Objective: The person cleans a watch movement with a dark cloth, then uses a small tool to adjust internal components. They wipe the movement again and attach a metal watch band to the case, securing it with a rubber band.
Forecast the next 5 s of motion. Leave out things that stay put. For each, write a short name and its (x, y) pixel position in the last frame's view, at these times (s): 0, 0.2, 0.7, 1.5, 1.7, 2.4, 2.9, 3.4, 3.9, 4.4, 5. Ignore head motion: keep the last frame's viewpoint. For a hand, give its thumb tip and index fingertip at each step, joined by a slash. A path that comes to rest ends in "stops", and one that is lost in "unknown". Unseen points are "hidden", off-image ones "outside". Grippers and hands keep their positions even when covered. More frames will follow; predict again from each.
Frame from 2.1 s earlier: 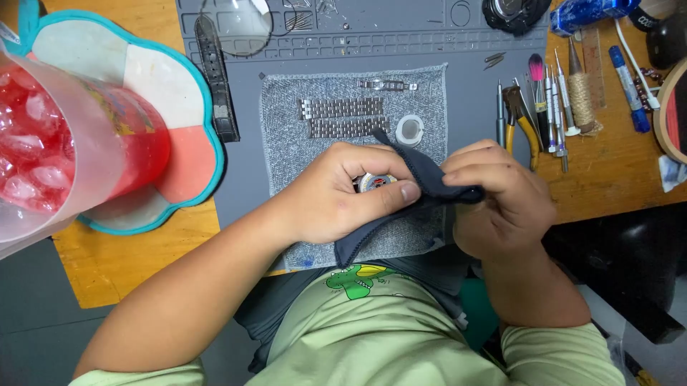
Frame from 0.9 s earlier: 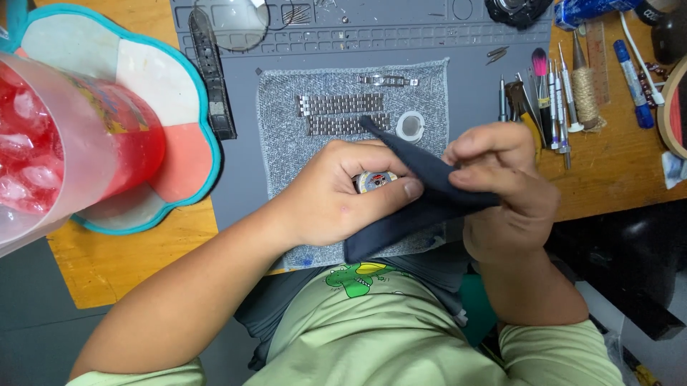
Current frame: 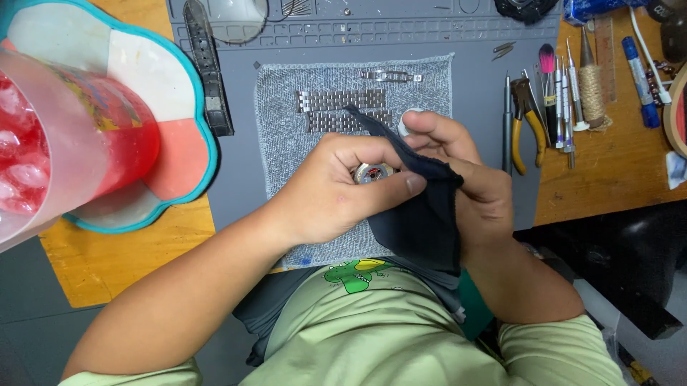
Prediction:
dark navy cloth: (421, 209) (414, 209) (437, 188) (588, 61) stops
round steel watch case with movement: (374, 174) (373, 174) (366, 163) (348, 129) (354, 127) (379, 103) (381, 102) (380, 102) (380, 103) (380, 104) (385, 110)
tiny watch crown and stem: hidden hidden (420, 177) (403, 118) (407, 112) (412, 110) (411, 113) stops
left hand: (419, 182)/(423, 184) (419, 184)/(423, 185) (407, 178)/(409, 185) (393, 123)/(395, 129) (387, 121)/(400, 116) (380, 116)/(379, 65) (380, 114)/(379, 63) (379, 115)/(379, 64) (380, 117)/(380, 66) (379, 117)/(379, 66) (385, 125)/(383, 74)
right hand: (436, 178)/(412, 164) (441, 181)/(415, 159) (496, 170)/(468, 146) (405, 123)/(405, 108) (413, 113)/(412, 105) (423, 118)/(418, 102) (425, 120)/(420, 104) (424, 120)/(420, 106) (424, 122)/(421, 107) (424, 122)/(422, 108) (419, 127)/(418, 106)

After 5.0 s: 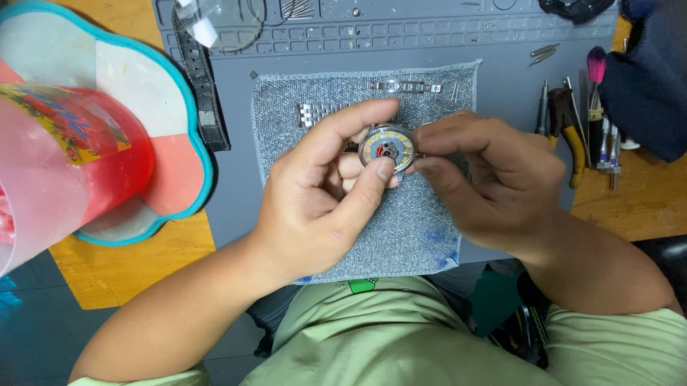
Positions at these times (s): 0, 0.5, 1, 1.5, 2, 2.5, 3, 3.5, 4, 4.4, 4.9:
round steel watch case with movement: (386, 150) (389, 153) (388, 154) (390, 158) (388, 158) (391, 160) (392, 161) (398, 157) (402, 156) (392, 146) (392, 145)
left hand: (386, 167)/(386, 107) (386, 171)/(387, 110) (386, 174)/(388, 113) (388, 173)/(390, 115) (385, 175)/(387, 116) (388, 176)/(388, 120) (388, 174)/(392, 126) (386, 170)/(394, 117) (392, 171)/(401, 137) (380, 161)/(383, 131) (381, 162)/(383, 132)
right hand: (427, 167)/(428, 142) (430, 167)/(433, 146) (430, 170)/(435, 151) (428, 172)/(434, 155) (426, 168)/(428, 148) (430, 168)/(433, 148) (432, 169)/(431, 152) (439, 162)/(440, 142) (438, 160)/(435, 145) (426, 166)/(436, 138) (428, 165)/(425, 140)

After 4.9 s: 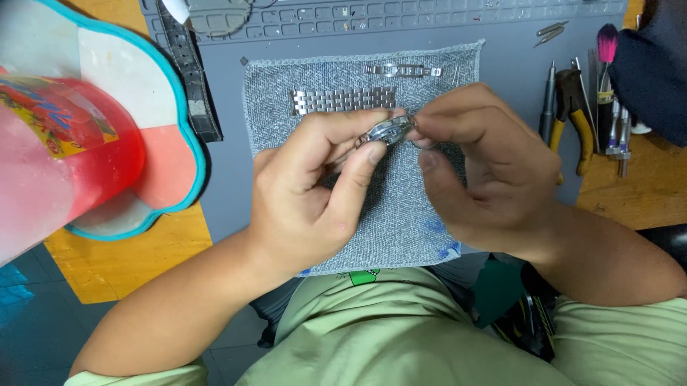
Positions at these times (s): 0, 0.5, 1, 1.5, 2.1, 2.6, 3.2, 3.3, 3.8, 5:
round steel watch case with movement: (386, 131) (395, 138) (384, 128) (390, 134) (395, 132) (397, 137) (395, 135) (382, 114) (370, 104) (405, 190)
white plastic spacer ring: (426, 115) (426, 115) (426, 115) (426, 115) (426, 115) (426, 115) (426, 115) (426, 115) (426, 115) (468, 98)
tiny watch crown and stem: (421, 139) (426, 134) (424, 132) (422, 130) (425, 125) hidden hidden hidden hidden hidden
left hand: (375, 149)/(377, 116) (381, 153)/(384, 120) (367, 144)/(374, 116) (380, 147)/(386, 112) (382, 148)/(395, 107) (385, 154)/(393, 122) (379, 147)/(390, 111) (367, 134)/(379, 97) (369, 118)/(369, 89) (402, 220)/(410, 167)
right hand: (425, 152)/(423, 125) (438, 142)/(436, 123) (427, 159)/(417, 122) (433, 130)/(436, 114) (436, 127)/(438, 113) (432, 128)/(433, 129) (485, 97)/(477, 80) (574, 41)/(570, 12) outside (446, 113)/(450, 82)

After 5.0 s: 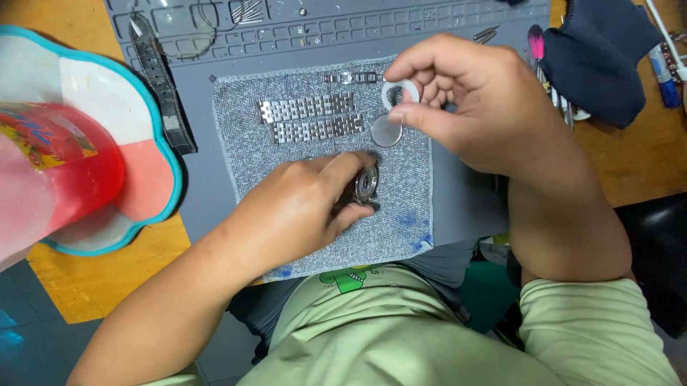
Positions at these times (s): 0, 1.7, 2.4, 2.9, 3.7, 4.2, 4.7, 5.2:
dark navy cloth: (601, 59) outside (346, 168) (388, 195) (360, 160) (327, 180) (360, 174) (366, 151)
round steel watch case with movement: (366, 184) (349, 195) stops
white plastic spacer ring: (400, 95) (338, 230) (293, 256) (342, 231) (324, 155) (287, 155) (318, 162) (328, 164)
left hand: (367, 214)/(369, 164) (367, 219)/(348, 169) (343, 229)/(324, 178) (376, 240)/(354, 169) (330, 167)/(331, 165) (293, 147)/(311, 176) (322, 156)/(330, 169) (336, 169)/(335, 163)
right hand: (393, 113)/(392, 86) outside (358, 191)/(341, 176) (388, 153)/(382, 183) (381, 123)/(392, 156) (336, 166)/(323, 151) (359, 137)/(373, 168) (359, 127)/(357, 152)

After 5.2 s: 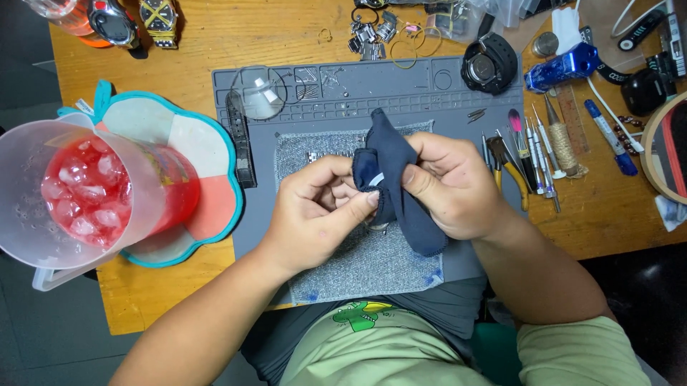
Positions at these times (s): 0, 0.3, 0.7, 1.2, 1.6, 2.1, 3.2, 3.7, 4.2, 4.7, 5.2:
dark navy cloth: (395, 180) (397, 190) (395, 174) (383, 173) (395, 189) (392, 168) (384, 183) (382, 184) (388, 181) (386, 194) (378, 178)
white plastic spacer ring: (377, 180) (375, 179) (373, 178) (360, 166) (375, 177) (370, 170) (365, 171) (364, 173) (376, 182) stops
left hand: (372, 194)/(372, 189) (370, 186)/(364, 200) (371, 188)/(370, 192) (357, 172)/(363, 181) (371, 185)/(370, 189) (370, 182)/(364, 189) (364, 181)/(358, 191) (369, 179)/(370, 187) (382, 189)/(370, 159) (378, 190)/(390, 167) (382, 192)/(382, 159)
right hand: (392, 164)/(389, 181) (386, 174)/(394, 193) (401, 169)/(394, 174) (375, 175)/(367, 184) (394, 155)/(399, 188) (394, 167)/(393, 175) (390, 166)/(387, 180) (384, 166)/(387, 185) (387, 163)/(390, 180) (378, 191)/(382, 181) (399, 166)/(384, 187)

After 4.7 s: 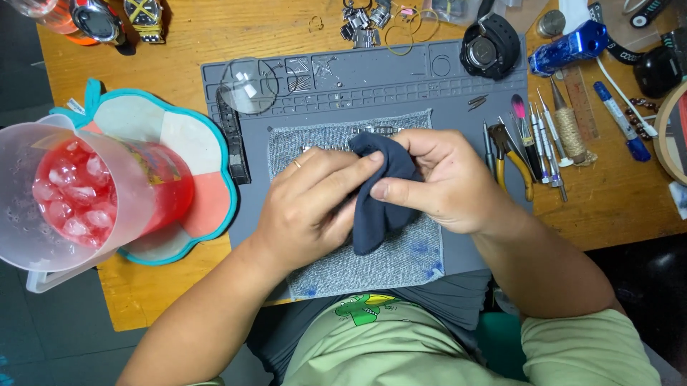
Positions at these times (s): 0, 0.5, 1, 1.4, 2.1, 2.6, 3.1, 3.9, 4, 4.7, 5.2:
dark navy cloth: (380, 188) (373, 171) (617, 123) (547, 123) stops
round steel watch case with movement: (371, 215) (371, 215) (371, 215) (371, 215) (375, 214) (372, 179) (369, 168) (363, 170) (362, 168) (371, 165) (375, 173)
white plastic spacer ring: (369, 177) (371, 179) (373, 180) (382, 185) (383, 161) (396, 161) (395, 169) (389, 193) (389, 197) (394, 197) (383, 177)
left hand: (368, 185)/(380, 160) (374, 186)/(372, 152) (386, 198)/(362, 158) (397, 202)/(373, 167) (381, 236)/(360, 203) (365, 196)/(385, 156) (365, 186)/(374, 142) (354, 175)/(369, 146) (353, 173)/(368, 144) (371, 183)/(371, 139) (371, 196)/(377, 151)
right hand: (370, 185)/(374, 175) (393, 159)/(378, 181) (626, 109)/(657, 84) (465, 154)/(468, 114) (389, 157)/(380, 145) (402, 156)/(392, 150) (402, 165)/(392, 156) (396, 186)/(394, 188) (392, 189)/(392, 194) (401, 197)/(398, 194) (390, 182)/(398, 164)

